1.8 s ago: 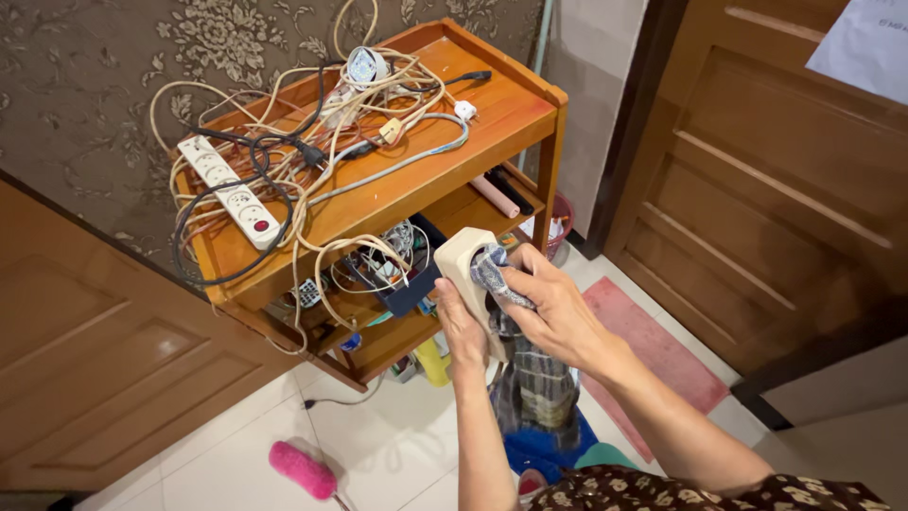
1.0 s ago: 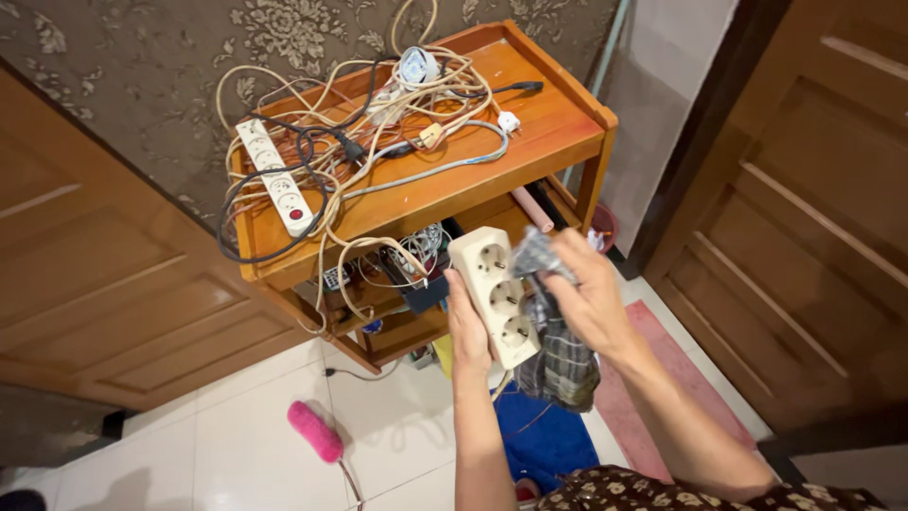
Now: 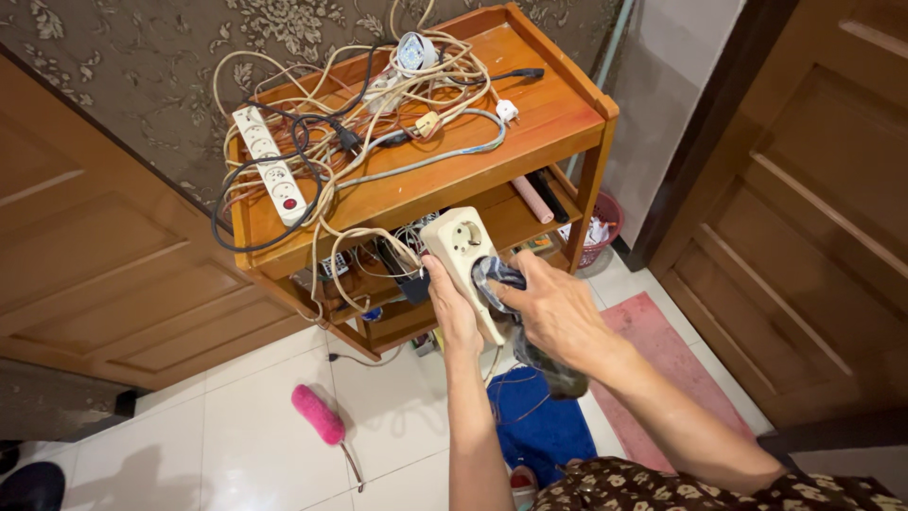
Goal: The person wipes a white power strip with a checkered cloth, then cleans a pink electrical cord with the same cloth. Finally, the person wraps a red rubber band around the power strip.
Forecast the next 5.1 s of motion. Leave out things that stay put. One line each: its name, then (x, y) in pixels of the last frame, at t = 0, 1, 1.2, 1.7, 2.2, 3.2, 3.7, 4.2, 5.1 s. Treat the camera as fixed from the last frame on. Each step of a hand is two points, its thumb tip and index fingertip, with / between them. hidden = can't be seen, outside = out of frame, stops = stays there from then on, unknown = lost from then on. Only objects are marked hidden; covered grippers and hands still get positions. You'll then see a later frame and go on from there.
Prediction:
cream three-socket power strip: (465, 273) (459, 269) (457, 263) (456, 263) (461, 256) (439, 265) (448, 256) stops
grey checkered cloth: (533, 345) (540, 340) (532, 356) (529, 362) (530, 356) (522, 341) (532, 355) (545, 365) (548, 343)
pink electrical cord: (522, 409) (507, 404) (504, 403) (503, 404) (502, 405) hidden hidden (513, 411) (513, 408)
left hand: (425, 259)/(461, 237) (410, 271)/(431, 239) (421, 272)/(449, 241) (415, 273)/(438, 241) (425, 269)/(455, 241) (380, 277)/(416, 231) (426, 282)/(439, 255) (426, 284)/(445, 256) (419, 282)/(441, 245)
right hand: (529, 307)/(490, 282) (528, 285)/(515, 266) (501, 303)/(503, 292) (497, 303)/(493, 297) (505, 307)/(502, 288) (502, 292)/(503, 257) (511, 294)/(502, 271) (524, 309)/(488, 290) (545, 282)/(533, 258)

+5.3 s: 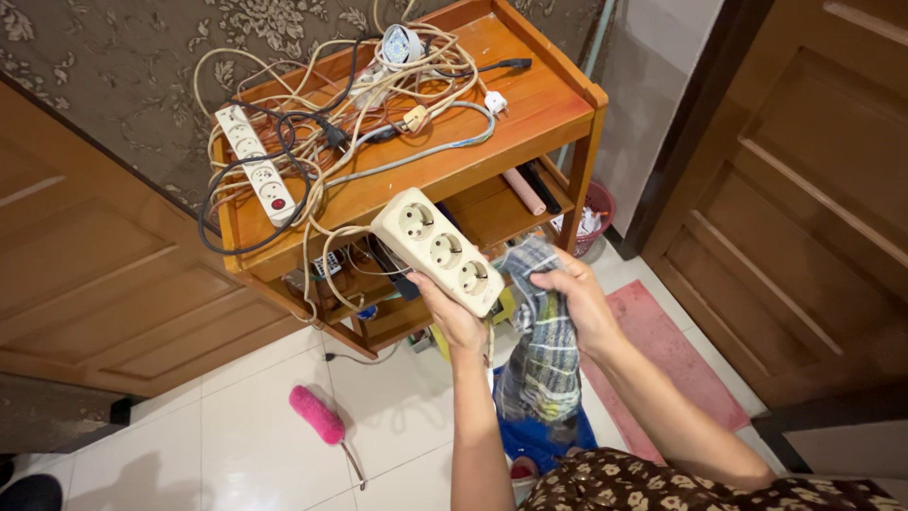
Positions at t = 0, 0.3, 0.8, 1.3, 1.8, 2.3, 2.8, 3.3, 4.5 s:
cream three-socket power strip: (438, 251) (446, 248) (453, 250) (449, 253) (448, 247) (465, 248) (480, 254) (506, 262) (484, 243)
grey checkered cloth: (542, 334) (535, 361) (541, 370) (543, 300) (577, 319) (533, 339) (529, 206) (535, 280) (523, 295)
pink electrical cord: (510, 404) (509, 403) (508, 402) (506, 402) (506, 395) (501, 395) (521, 378) (526, 385) hidden
left hand: (411, 280)/(433, 241) (425, 279)/(439, 247) (443, 284)/(452, 245) (415, 275)/(446, 244) (417, 271)/(447, 242) (449, 265)/(458, 243) (492, 263)/(469, 241) (515, 276)/(502, 249) (472, 263)/(490, 249)
right hand: (535, 280)/(523, 256) (502, 308)/(492, 285) (504, 307)/(501, 296) (557, 244)/(544, 234) (504, 311)/(478, 290) (514, 292)/(505, 273) (514, 266)/(504, 239) (506, 218)/(502, 204) (519, 240)/(521, 211)

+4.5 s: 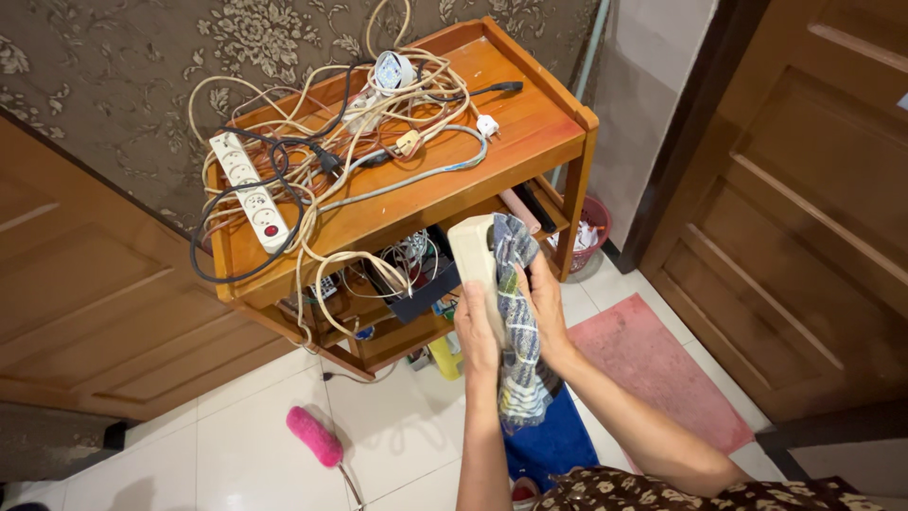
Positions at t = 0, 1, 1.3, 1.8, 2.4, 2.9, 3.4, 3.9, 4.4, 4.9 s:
cream three-socket power strip: (478, 265) (445, 263) (468, 271) (458, 278) (463, 257) (449, 265) (423, 260) (417, 268) (406, 272) (399, 272)
grey checkered cloth: (518, 319) (490, 301) (511, 342) (512, 349) (498, 286) (482, 240) (491, 333) (502, 347) (501, 356) (503, 358)
left hand: (467, 286)/(485, 270) (457, 282)/(447, 275) (423, 288)/(453, 266) (442, 292)/(455, 266) (454, 298)/(450, 259) (455, 293)/(440, 259) (409, 269)/(390, 240) (416, 274)/(430, 248) (422, 274)/(391, 256) (416, 269)/(380, 258)
right hand: (513, 264)/(514, 234) (479, 341)/(483, 289) (504, 317)/(495, 295) (499, 325)/(501, 313) (494, 329)/(483, 297) (475, 272)/(465, 261) (486, 338)/(481, 320) (494, 308)/(484, 305) (492, 324)/(486, 324) (508, 344)/(503, 344)

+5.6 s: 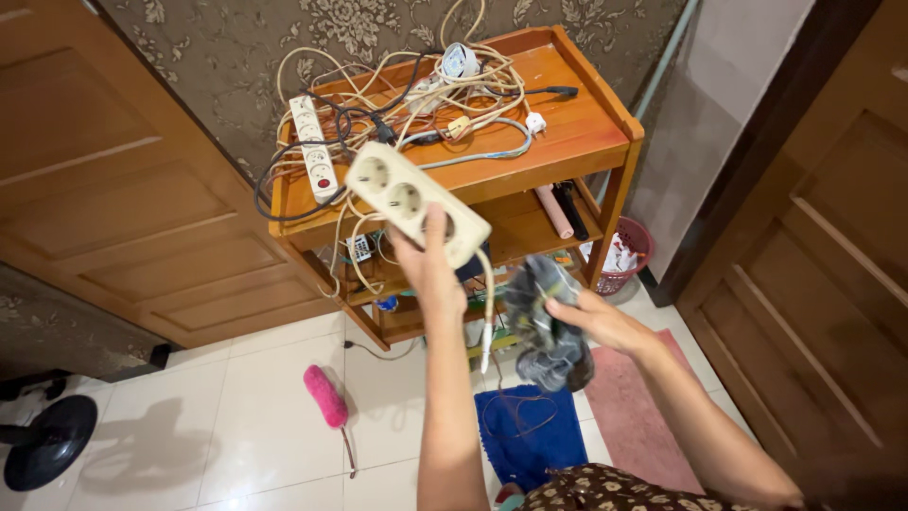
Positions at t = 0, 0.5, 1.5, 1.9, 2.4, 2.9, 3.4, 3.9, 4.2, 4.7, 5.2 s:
cream three-socket power strip: (417, 203) (418, 220) (369, 97) (371, 108) stops
grey checkered cloth: (546, 326) (515, 350) (440, 254) (435, 242) (432, 233) (448, 251) (496, 279) (455, 259) (470, 275) (510, 301) (488, 286)
pink electrical cord: (508, 400) (513, 377) (413, 169) (413, 168) (416, 163) (414, 181) (444, 203) (424, 190) (420, 208) (445, 205) (430, 203)
left hand: (433, 211)/(405, 196) (436, 222)/(417, 213) (338, 102)/(360, 94) (409, 171)/(427, 171) (419, 165)/(424, 162) (396, 151)/(403, 149) (418, 170)/(431, 173) (430, 195)/(445, 195) (405, 187)/(424, 185) (408, 179)/(425, 173) (455, 214)/(467, 209)
right hand: (548, 303)/(535, 300) (495, 311)/(487, 311) (421, 195)/(423, 198) (417, 201)/(419, 199) (414, 169)/(420, 171) (431, 206)/(435, 196) (473, 239)/(473, 240) (436, 208)/(438, 208) (450, 238)/(449, 232) (489, 261)/(488, 261) (468, 249)/(466, 248)

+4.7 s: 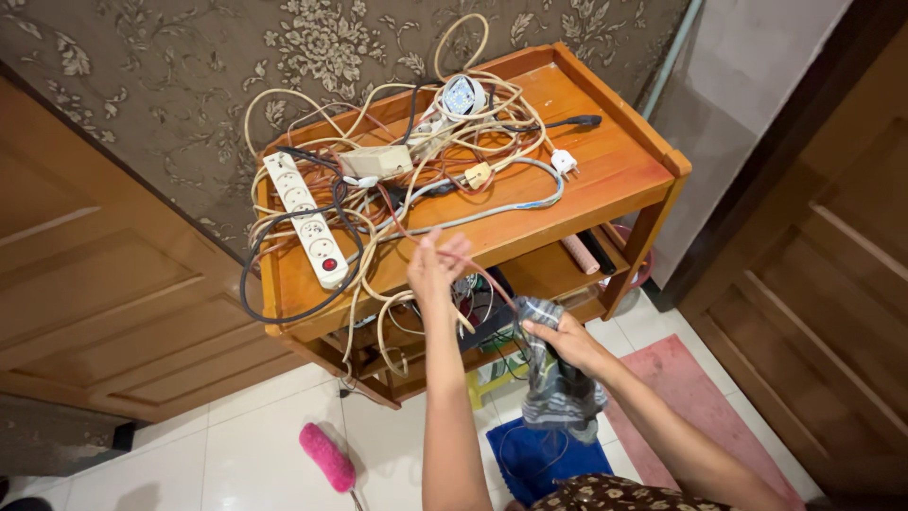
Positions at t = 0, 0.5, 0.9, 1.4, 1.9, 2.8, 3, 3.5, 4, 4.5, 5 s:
grey checkered cloth: (556, 369) (533, 358) (533, 359) (575, 368) (581, 361) (552, 356) (575, 365) (568, 367) (545, 360) (595, 367) (570, 362)
pink electrical cord: (468, 264) (454, 267) (442, 285) (478, 306) (480, 292) (467, 295) (474, 300) (472, 294) (441, 288) (466, 311) (471, 279)
left hand: (424, 240)/(439, 228) (492, 284)/(501, 273) (457, 286)/(471, 273) (429, 282)/(442, 265) (454, 281)/(469, 267) (454, 283)/(472, 273) (431, 279)/(449, 268) (494, 282)/(498, 264) (461, 284)/(478, 269) (409, 286)/(430, 272) (503, 294)/(507, 277)
right hand: (527, 324)/(522, 321) (505, 317)/(499, 312) (505, 327)/(502, 324) (544, 336)/(541, 327) (552, 326)/(552, 328) (530, 327)/(525, 317) (553, 335)/(544, 321) (544, 327)/(539, 317) (511, 326)/(512, 319) (561, 334)/(552, 321) (534, 319)/(529, 311)

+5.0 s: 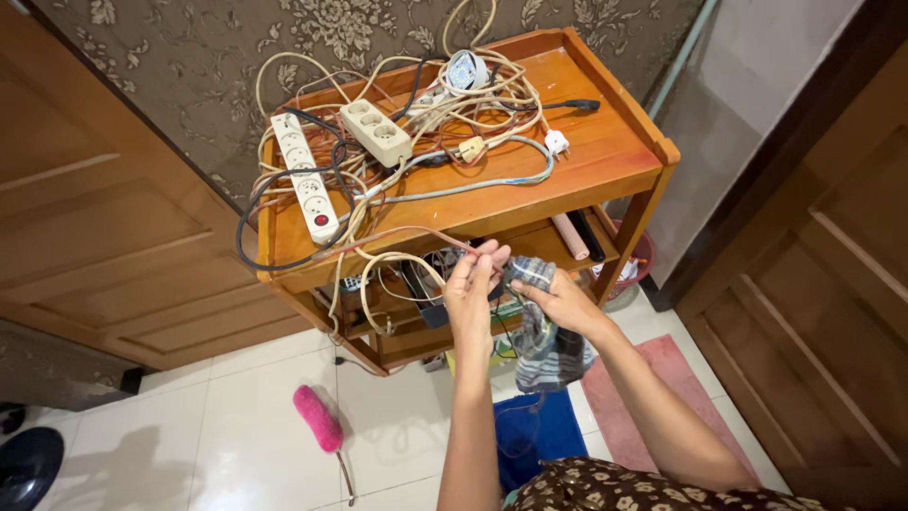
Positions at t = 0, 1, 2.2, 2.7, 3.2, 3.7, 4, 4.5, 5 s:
grey checkered cloth: (543, 329) (585, 315) (500, 314) (504, 293) (497, 326) (489, 320) (498, 332) (520, 353) (525, 339)
pink electrical cord: (457, 243) (466, 269) (451, 243) (449, 242) (446, 238) (450, 236) (437, 243) (457, 279) (479, 264)
left hand: (484, 258)/(491, 243) (447, 256)/(460, 248) (465, 256)/(477, 253) (464, 253)/(476, 250) (465, 251)/(476, 246) (465, 251)/(476, 249) (449, 250)/(460, 245) (411, 253)/(420, 249) (472, 251)/(479, 233)
right hand: (513, 286)/(510, 280) (571, 276)/(576, 263) (506, 288)/(497, 265) (512, 277)/(513, 272) (502, 272)/(480, 260) (475, 276)/(478, 274) (474, 273)/(477, 281) (506, 304)/(507, 305) (505, 277)/(509, 284)

